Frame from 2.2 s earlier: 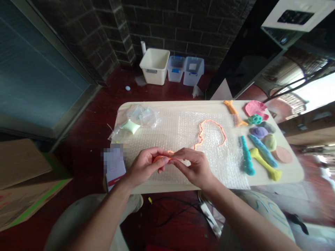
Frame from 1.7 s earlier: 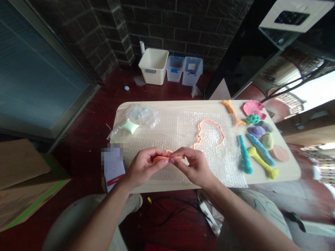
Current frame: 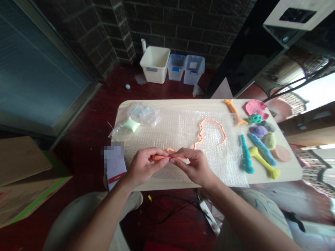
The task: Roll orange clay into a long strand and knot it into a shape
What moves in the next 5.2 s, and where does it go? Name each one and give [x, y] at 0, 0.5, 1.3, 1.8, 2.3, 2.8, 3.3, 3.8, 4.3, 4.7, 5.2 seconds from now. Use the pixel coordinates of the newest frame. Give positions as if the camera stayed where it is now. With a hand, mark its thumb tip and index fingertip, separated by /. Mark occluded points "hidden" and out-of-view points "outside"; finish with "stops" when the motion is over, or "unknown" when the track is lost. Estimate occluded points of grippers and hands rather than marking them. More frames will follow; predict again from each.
long orange clay strand: [161, 158] [161, 160] [160, 160] [162, 152] [164, 152] [158, 155] [157, 157] [157, 156] [160, 155] [159, 158] [163, 156]
left hand: [170, 159]/[169, 159] [171, 162]/[169, 161] [169, 166]/[170, 157] [167, 157]/[163, 144] [168, 156]/[162, 151] [168, 156]/[165, 154] [169, 156]/[168, 158] [169, 156]/[168, 155] [168, 158]/[166, 154] [170, 161]/[168, 158] [171, 159]/[171, 154]
right hand: [171, 162]/[168, 158] [171, 164]/[167, 160] [170, 166]/[167, 162] [172, 160]/[169, 158] [172, 158]/[169, 153] [172, 158]/[169, 155] [172, 159]/[170, 159] [172, 159]/[170, 156] [175, 155]/[173, 153] [172, 161]/[167, 161] [173, 160]/[167, 158]

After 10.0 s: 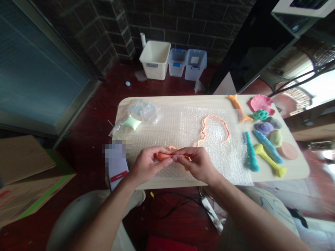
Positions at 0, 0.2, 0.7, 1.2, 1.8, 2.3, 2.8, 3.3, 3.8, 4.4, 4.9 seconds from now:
left hand: [174, 159]/[174, 156] [174, 159]/[175, 155] [173, 159]/[173, 158] [172, 158]/[172, 156] [172, 156]/[171, 153] [173, 158]/[173, 156] [172, 163]/[172, 163] [170, 161]/[170, 160] [172, 160]/[172, 161] [172, 155]/[172, 155] [171, 156]/[171, 158]
right hand: [173, 158]/[169, 156] [174, 159]/[170, 157] [173, 161]/[170, 158] [173, 160]/[170, 156] [175, 158]/[170, 156] [173, 162]/[169, 157] [173, 167]/[169, 161] [173, 167]/[170, 161] [173, 163]/[169, 159] [174, 158]/[170, 153] [172, 160]/[169, 155]

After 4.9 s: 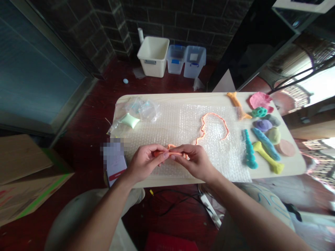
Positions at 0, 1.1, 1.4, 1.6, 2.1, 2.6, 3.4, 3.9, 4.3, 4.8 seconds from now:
long orange clay strand: [164, 153] [160, 158] [164, 154] [160, 154] [157, 156] [157, 156] [159, 175] [183, 170] [186, 176] [170, 188]
left hand: [170, 154]/[170, 156] [170, 160]/[170, 160] [169, 157]/[169, 155] [170, 156]/[171, 155] [169, 159]/[169, 156] [168, 159]/[169, 159] [171, 176]/[170, 173] [174, 181]/[170, 174] [187, 172]/[182, 170] [166, 190]/[165, 187]
right hand: [172, 158]/[168, 153] [171, 163]/[167, 160] [172, 161]/[169, 151] [171, 160]/[169, 156] [170, 159]/[169, 157] [170, 161]/[168, 158] [171, 182]/[168, 174] [174, 191]/[167, 186] [190, 195]/[182, 176] [171, 195]/[165, 198]

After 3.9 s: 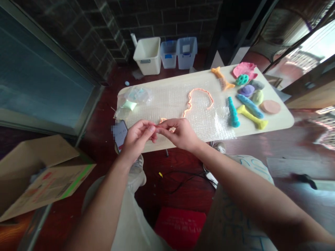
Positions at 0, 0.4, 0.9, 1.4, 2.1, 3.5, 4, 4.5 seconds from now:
long orange clay strand: [163, 121] [163, 120] [160, 141] [161, 134] [155, 135] [150, 130] stops
left hand: [156, 127]/[156, 127] [162, 117]/[163, 121] [156, 142]/[157, 144] [159, 136]/[159, 137] [161, 135]/[160, 136] [156, 131]/[159, 131] stops
right hand: [155, 131]/[153, 133] [161, 124]/[162, 123] [159, 144]/[156, 147] [162, 136]/[159, 137] [167, 135]/[166, 133] [157, 131]/[153, 128] [158, 133]/[155, 128] [158, 132]/[153, 130]

